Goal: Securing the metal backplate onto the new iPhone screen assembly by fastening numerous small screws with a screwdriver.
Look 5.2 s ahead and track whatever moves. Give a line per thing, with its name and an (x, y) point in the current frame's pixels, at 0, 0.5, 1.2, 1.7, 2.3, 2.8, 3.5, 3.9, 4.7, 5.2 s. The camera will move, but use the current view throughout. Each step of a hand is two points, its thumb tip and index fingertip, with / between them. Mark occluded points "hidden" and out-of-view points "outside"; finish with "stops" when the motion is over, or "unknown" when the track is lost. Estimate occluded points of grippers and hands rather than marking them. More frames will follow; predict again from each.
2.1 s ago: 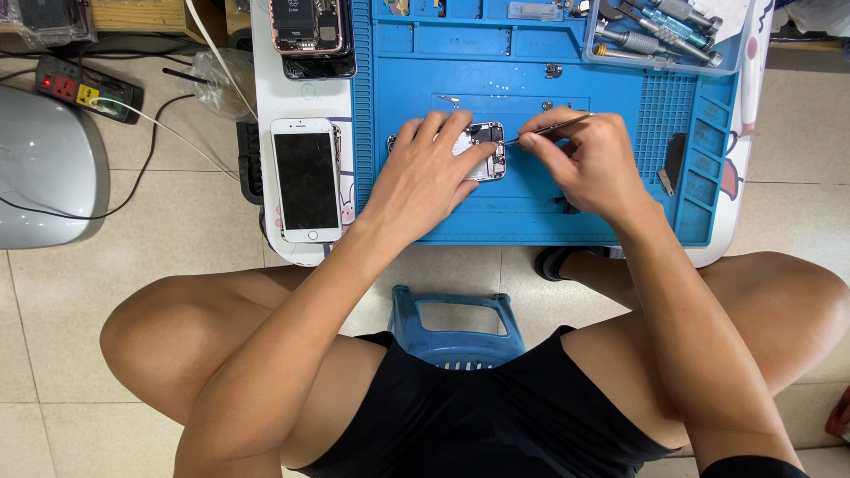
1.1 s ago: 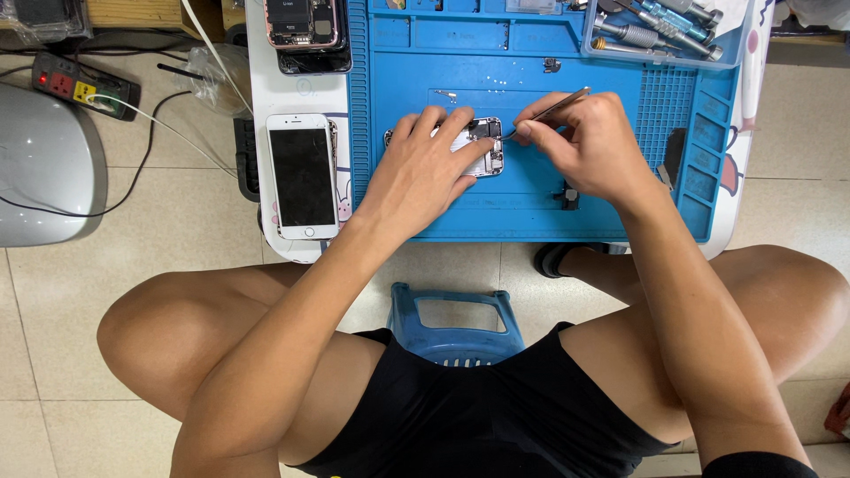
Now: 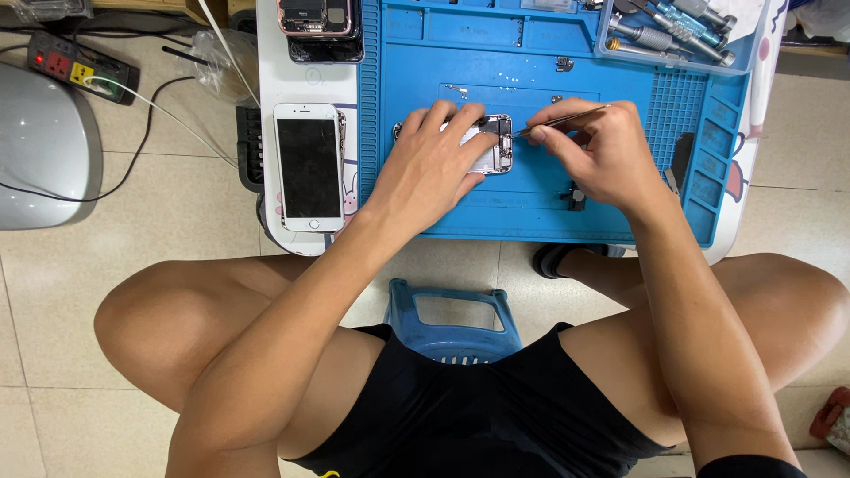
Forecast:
metal tweezers: (563, 119) (557, 117) (558, 130) (556, 128) (560, 127) (559, 127) (667, 110) (673, 133) (679, 128) (679, 128)
right hand: (537, 127)/(531, 125) (533, 126)/(529, 125) (536, 131)/(530, 130) (537, 131)/(532, 128) (539, 129)/(533, 126) (538, 130)/(531, 129) (628, 102)/(621, 90) (650, 157)/(654, 110) (732, 37)/(732, 19) (713, 28)/(728, 2)

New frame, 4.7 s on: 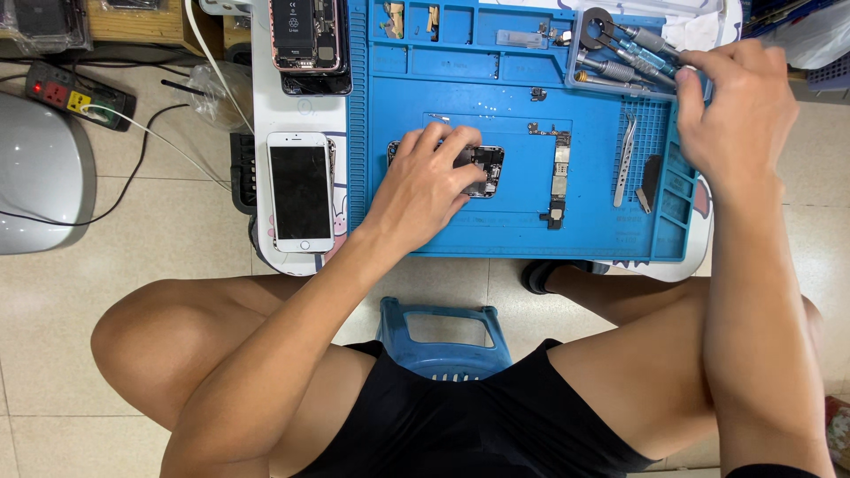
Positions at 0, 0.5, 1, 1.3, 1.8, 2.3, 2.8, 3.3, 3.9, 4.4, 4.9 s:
gray precision screwdriver: (652, 42) (652, 42) (652, 42) (652, 42) (646, 42) (662, 30) (690, 35) (585, 145) (559, 155) (559, 151) (546, 155)
white paper wipe: (691, 32) (691, 32) (691, 32) (691, 32) (674, 51) (661, 66) (667, 76) stops
left hand: (463, 196)/(477, 178) (463, 195)/(473, 176) (463, 198)/(475, 175) (463, 199)/(475, 174) (465, 197)/(482, 167) (478, 200)/(495, 167) (479, 202)/(501, 167) (483, 198)/(501, 173) stops
right hand: (686, 72)/(685, 56) (671, 62)/(682, 40) (672, 64)/(675, 56) (687, 56)/(673, 53) (667, 54)/(665, 51) (698, 32)/(687, 32) (721, 33)/(721, 30) (588, 131)/(592, 132) (546, 155)/(563, 144) (552, 139)/(545, 143) (542, 147)/(536, 148)

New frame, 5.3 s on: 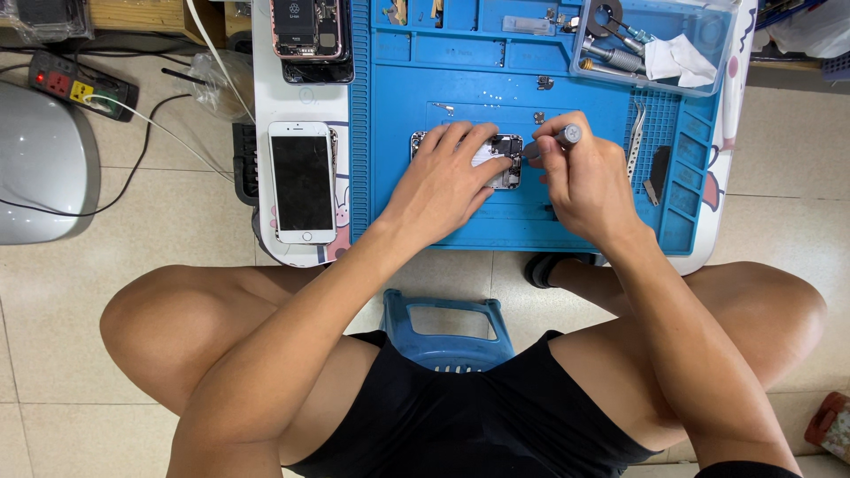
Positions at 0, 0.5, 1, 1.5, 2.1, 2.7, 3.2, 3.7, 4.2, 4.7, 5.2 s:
right hand: (543, 135)/(538, 137) (549, 134)/(543, 136) (550, 129)/(543, 132) (540, 134)/(550, 118) (552, 134)/(539, 112) (550, 143)/(539, 125) (539, 136)/(542, 116) (530, 165)/(539, 135) (537, 161)/(537, 145) (546, 154)/(549, 141) (532, 166)/(539, 141)

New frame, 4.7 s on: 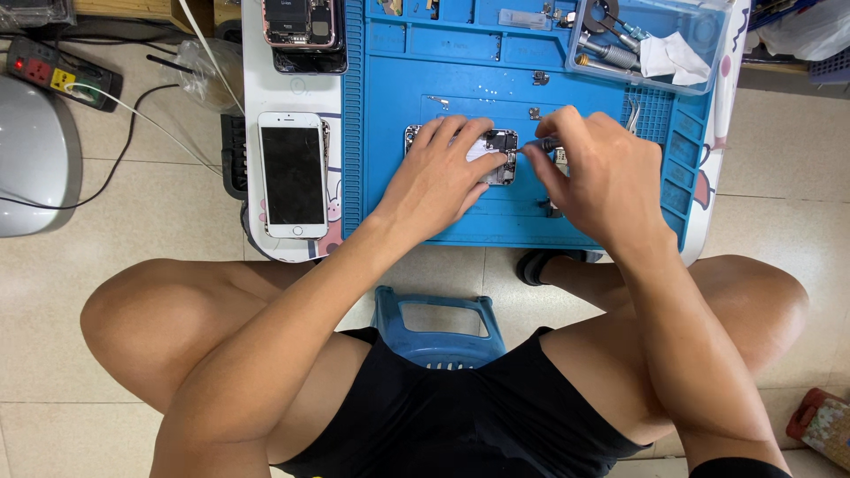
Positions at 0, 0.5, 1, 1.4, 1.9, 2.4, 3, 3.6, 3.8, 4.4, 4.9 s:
metal tweezers: (632, 119) (632, 119) (632, 119) (632, 119) (632, 119) (632, 119) (632, 119) (657, 148) (661, 154) (657, 127) (576, 139)
gray precision screwdriver: (545, 145) (541, 146) (541, 145) (543, 147) (549, 142) (685, 46) (666, 28) stops
left hand: (485, 184)/(497, 161) (484, 183)/(498, 160) (484, 183)/(497, 160) (483, 184)/(497, 161) (484, 183)/(497, 160) (485, 182)/(508, 151) (483, 183)/(508, 152) (485, 184)/(505, 145) (485, 184)/(509, 142) (480, 182)/(501, 156) (469, 180)/(490, 160)
right hand: (542, 150)/(545, 137) (528, 162)/(535, 136) (536, 156)/(544, 141) (539, 161)/(538, 140) (537, 146)/(547, 131) (669, 49)/(683, 25) (663, 34)/(658, 9) (625, 141)/(632, 126) (639, 141)/(622, 144) (586, 129)/(565, 123) (543, 144)/(540, 135)

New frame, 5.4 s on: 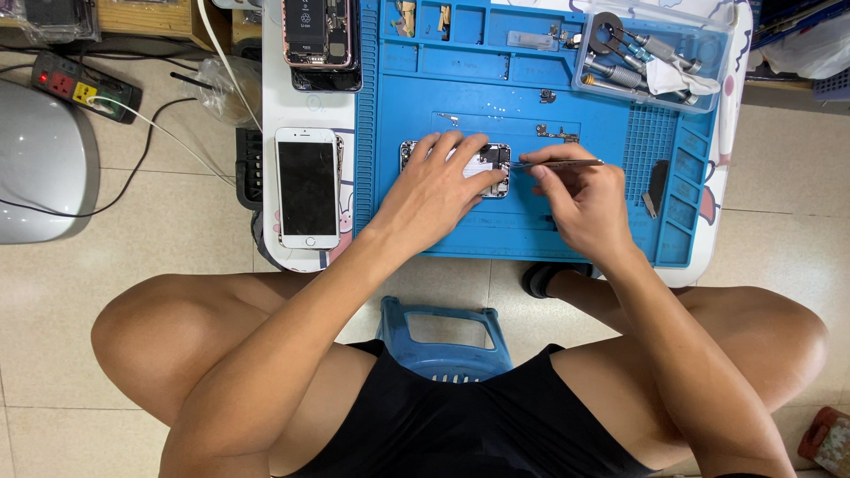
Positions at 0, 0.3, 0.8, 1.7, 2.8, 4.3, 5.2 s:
metal tweezers: (558, 163) (545, 167) (542, 169) (574, 167) (584, 194) (600, 217) (575, 241)
left hand: (477, 195)/(495, 177) (479, 195)/(492, 178) (479, 195)/(493, 177) (498, 178)/(502, 178) (501, 172)/(507, 172) (524, 183)/(529, 181) (478, 196)/(493, 164)
right hand: (540, 166)/(529, 157) (533, 171)/(525, 164) (533, 171)/(525, 165) (541, 175)/(530, 169) (543, 185)/(530, 185) (567, 202)/(551, 207) (545, 234)/(543, 223)

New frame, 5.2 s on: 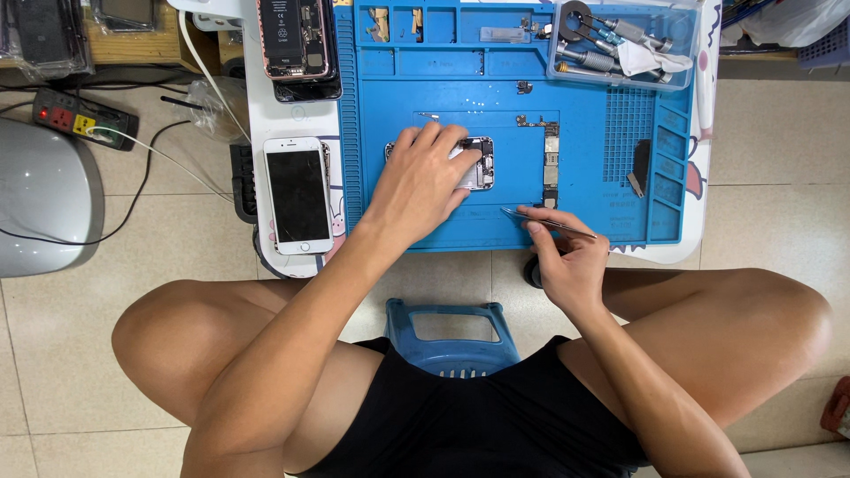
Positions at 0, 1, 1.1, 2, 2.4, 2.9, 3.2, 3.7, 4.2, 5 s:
metal tweezers: (555, 226) (588, 216) (642, 198) (612, 165) (610, 169) (610, 169) (610, 169) (610, 169) (610, 169) hidden
gray precision screwdriver: (632, 32) (632, 32) (632, 32) (632, 32) (632, 32) (629, 29) (634, 26) outside (565, 133) (530, 151)
iPhone screen assembly with metal backplate: (441, 165) (439, 165) (437, 165) (445, 164) (448, 165) (452, 162) (455, 161) stops
left hand: (462, 190)/(473, 158) (457, 192)/(471, 160) (455, 193)/(469, 163) (464, 192)/(479, 168) (469, 190)/(488, 162) (471, 189)/(493, 160) (475, 188)/(496, 158) (477, 184)/(497, 161) (478, 187)/(498, 154) (479, 190)/(496, 167)
right hand: (530, 221)/(527, 212) (554, 207)/(555, 197) (620, 182)/(621, 167) (610, 191)/(612, 164) (648, 110)/(648, 93) (648, 37)/(653, 26) (651, 37)/(661, 28) outside (563, 128)/(568, 130) (529, 147)/(530, 145)

